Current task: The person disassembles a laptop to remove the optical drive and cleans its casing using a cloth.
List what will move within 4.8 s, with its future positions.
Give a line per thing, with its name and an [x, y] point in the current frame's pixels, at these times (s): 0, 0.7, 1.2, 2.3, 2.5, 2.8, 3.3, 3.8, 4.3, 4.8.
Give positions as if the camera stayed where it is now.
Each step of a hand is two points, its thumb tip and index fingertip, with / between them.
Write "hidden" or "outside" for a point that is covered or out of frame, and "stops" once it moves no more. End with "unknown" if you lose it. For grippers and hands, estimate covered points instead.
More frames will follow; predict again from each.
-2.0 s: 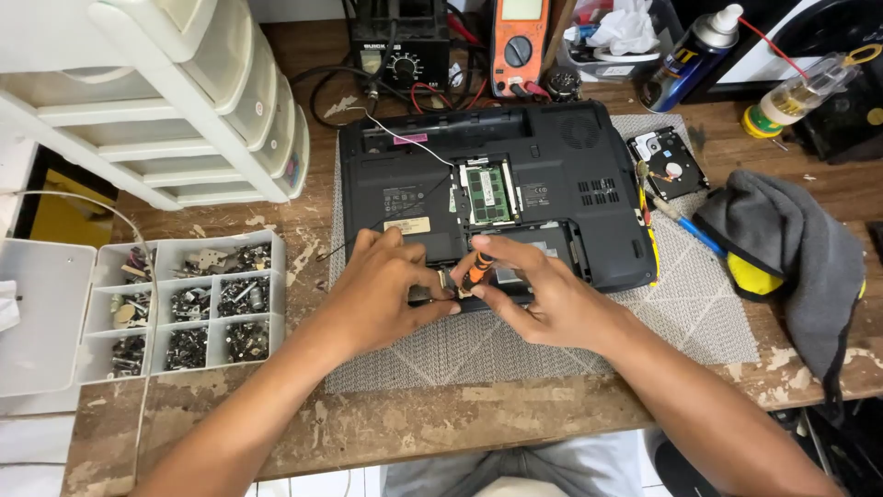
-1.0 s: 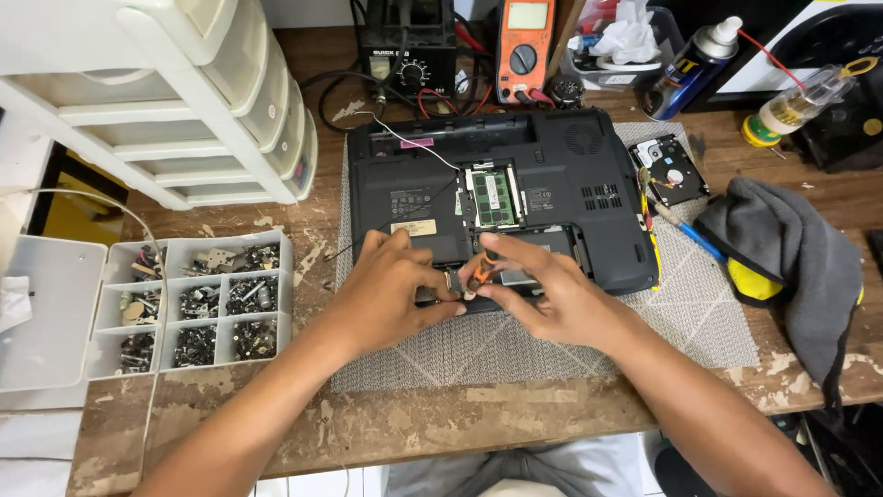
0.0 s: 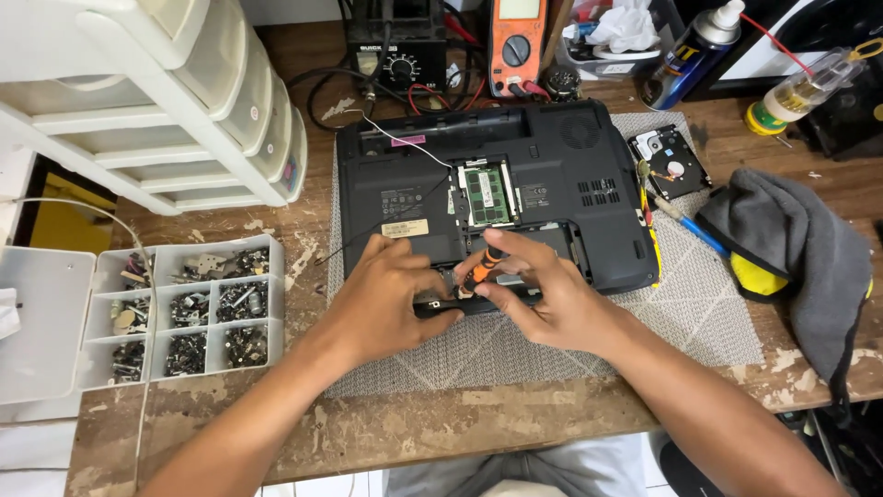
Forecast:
orange and black precision screwdriver: [481, 269] [493, 262] [494, 264] [663, 231] [641, 237] [623, 259] [689, 216] [698, 232] [703, 245] [726, 248]
left hand: [454, 318]/[444, 304] [452, 318]/[444, 304] [449, 325]/[445, 300] [599, 304]/[611, 245] [600, 302]/[609, 241] [598, 305]/[611, 219] [611, 295]/[641, 261] [604, 303]/[641, 259] [628, 299]/[661, 239] [741, 241]/[779, 228]
right hand: [483, 287]/[482, 225] [492, 280]/[508, 215] [492, 285]/[506, 217] [645, 250]/[702, 177] [621, 262]/[667, 201] [606, 279]/[625, 243] [670, 242]/[721, 173] [676, 258]/[725, 205] [690, 265]/[723, 213] [699, 268]/[707, 192]

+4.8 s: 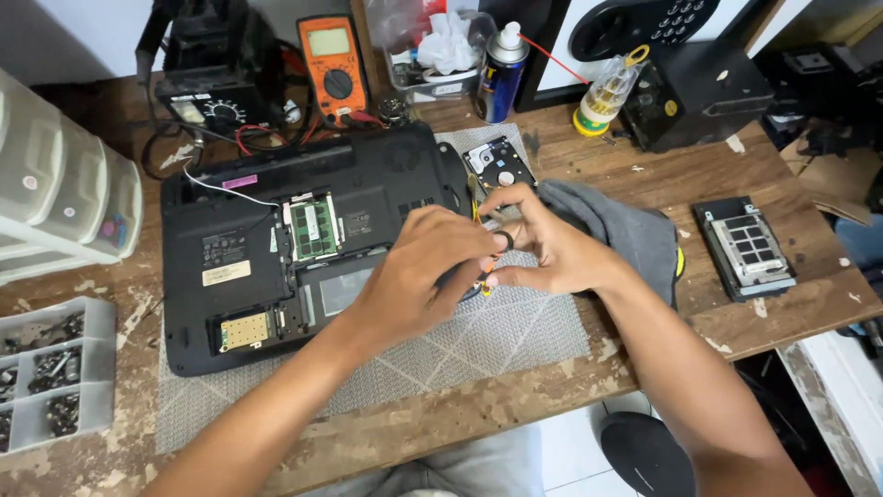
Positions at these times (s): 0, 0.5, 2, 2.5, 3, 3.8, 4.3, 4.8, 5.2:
left hand: [484, 258]/[505, 244] [498, 260]/[518, 239] [509, 260]/[503, 240] [508, 259]/[510, 253] [502, 263]/[495, 249] [487, 251]/[496, 238] [499, 263]/[500, 246] stops
right hand: [492, 280]/[480, 210] [464, 289]/[493, 271] [472, 285]/[504, 255] [481, 294]/[505, 268] [484, 291]/[461, 262] [489, 263]/[463, 261] [480, 283]/[471, 274] [478, 287]/[462, 254] [483, 286]/[469, 259]

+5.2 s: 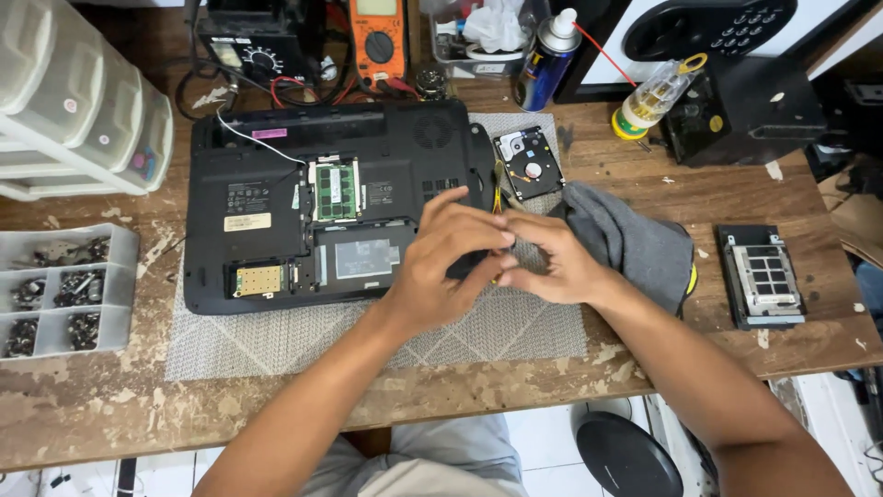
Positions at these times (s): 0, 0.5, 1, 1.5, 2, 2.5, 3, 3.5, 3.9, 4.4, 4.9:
orange and black precision screwdriver: [504, 250] [494, 245] [495, 252] [492, 253] [494, 251] [497, 247] [499, 244] [511, 222] [550, 192] [543, 202] [548, 193]
left hand: [513, 258]/[514, 243] [507, 255]/[501, 232] [518, 271]/[509, 239] [521, 274]/[509, 234] [518, 265]/[518, 232] [511, 260]/[518, 236] [506, 254]/[519, 232] [473, 229]/[489, 180] [493, 253]/[487, 251] [497, 241]/[500, 200] [405, 181]/[368, 136]
right hand: [494, 277]/[484, 248] [480, 279]/[479, 245] [488, 266]/[498, 251] [487, 270]/[498, 250] [488, 265]/[475, 241] [498, 266]/[480, 256] [499, 263]/[485, 261] [507, 242]/[494, 224] [527, 213]/[530, 191] [515, 221]/[523, 201] [526, 207]/[527, 194]

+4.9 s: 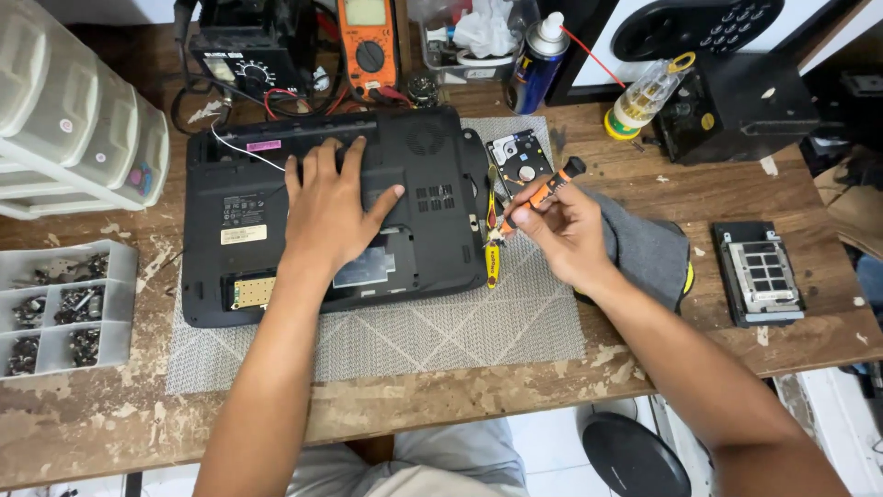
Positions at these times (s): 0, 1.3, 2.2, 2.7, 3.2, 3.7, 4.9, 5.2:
orange and black precision screwdriver: [539, 196] [488, 271] [492, 276] [504, 275] [508, 273] [501, 213] [482, 198] [486, 195]
black laptop: [333, 215] [326, 279] [326, 279] [326, 279] [327, 276] [323, 241] [319, 233] [319, 233]
left hand: [398, 188]/[359, 144] [465, 259]/[488, 240] [509, 282]/[502, 269] [516, 289]/[512, 280] [508, 287]/[520, 270] [508, 228]/[519, 202] [496, 206]/[493, 181] [488, 199]/[496, 184]
right hand: [518, 211]/[518, 197] [479, 297]/[496, 255] [476, 298]/[484, 258] [490, 295]/[495, 277] [473, 323]/[466, 290] [475, 255]/[485, 243] [473, 218]/[474, 201] [473, 222]/[462, 195]

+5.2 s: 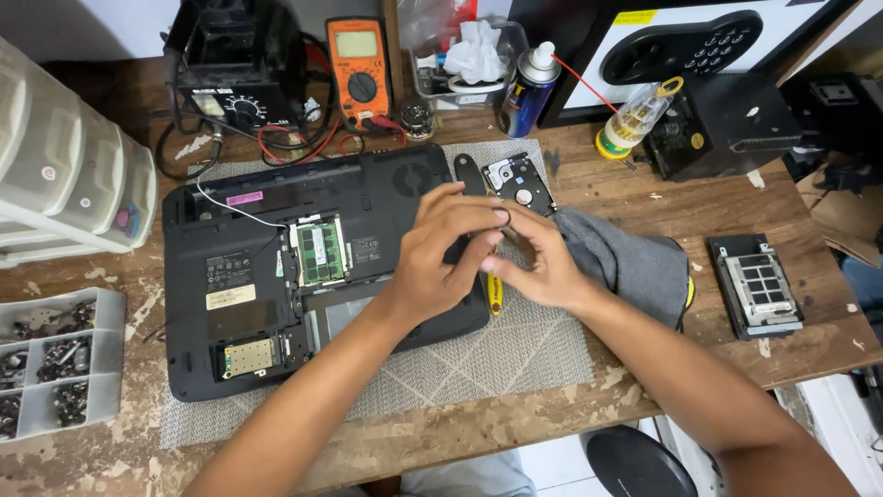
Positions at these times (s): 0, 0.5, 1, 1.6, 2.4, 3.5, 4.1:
orange and black precision screwdriver: [494, 229] [487, 232] [483, 230] [479, 226] [478, 231] [484, 232] [514, 210]
left hand: [498, 234]/[506, 220] [504, 238]/[498, 220] [502, 238]/[493, 217] [495, 235]/[496, 204] [494, 242]/[486, 212] [499, 256]/[491, 208] [464, 226]/[456, 253]
right hand: [480, 254]/[469, 227] [473, 255]/[481, 232] [471, 259]/[478, 239] [479, 247]/[484, 246] [474, 262]/[477, 241] [476, 252]/[477, 246] [491, 236]/[493, 214]

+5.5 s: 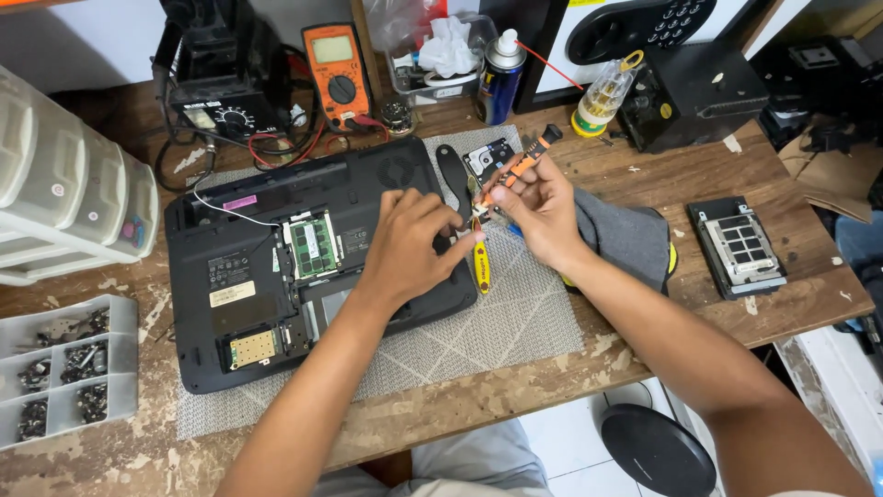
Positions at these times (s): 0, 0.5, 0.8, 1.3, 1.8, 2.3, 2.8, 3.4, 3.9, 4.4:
orange and black precision screwdriver: [516, 170] [502, 180] [505, 178] [500, 184] [495, 187] [470, 216] [458, 227] [450, 225] stops
black laptop: [316, 260] [316, 260] [316, 260] [316, 260] [314, 280] [309, 298] stops
left hand: [475, 233]/[458, 233] [475, 229]/[454, 243] [476, 230]/[445, 238] [390, 193]/[356, 169] [388, 197]/[349, 198] [400, 212]/[359, 207] [426, 215]/[443, 195] [425, 219]/[446, 189] [449, 236]/[457, 215] [471, 230]/[458, 208]
right hand: [495, 190]/[502, 169] [478, 208]/[488, 188] [482, 208]/[490, 188] [473, 211]/[497, 143] [475, 215]/[524, 137] [455, 244]/[483, 179] [452, 252]/[465, 199] [451, 253]/[452, 204] [452, 251]/[450, 217] [455, 253]/[455, 210]

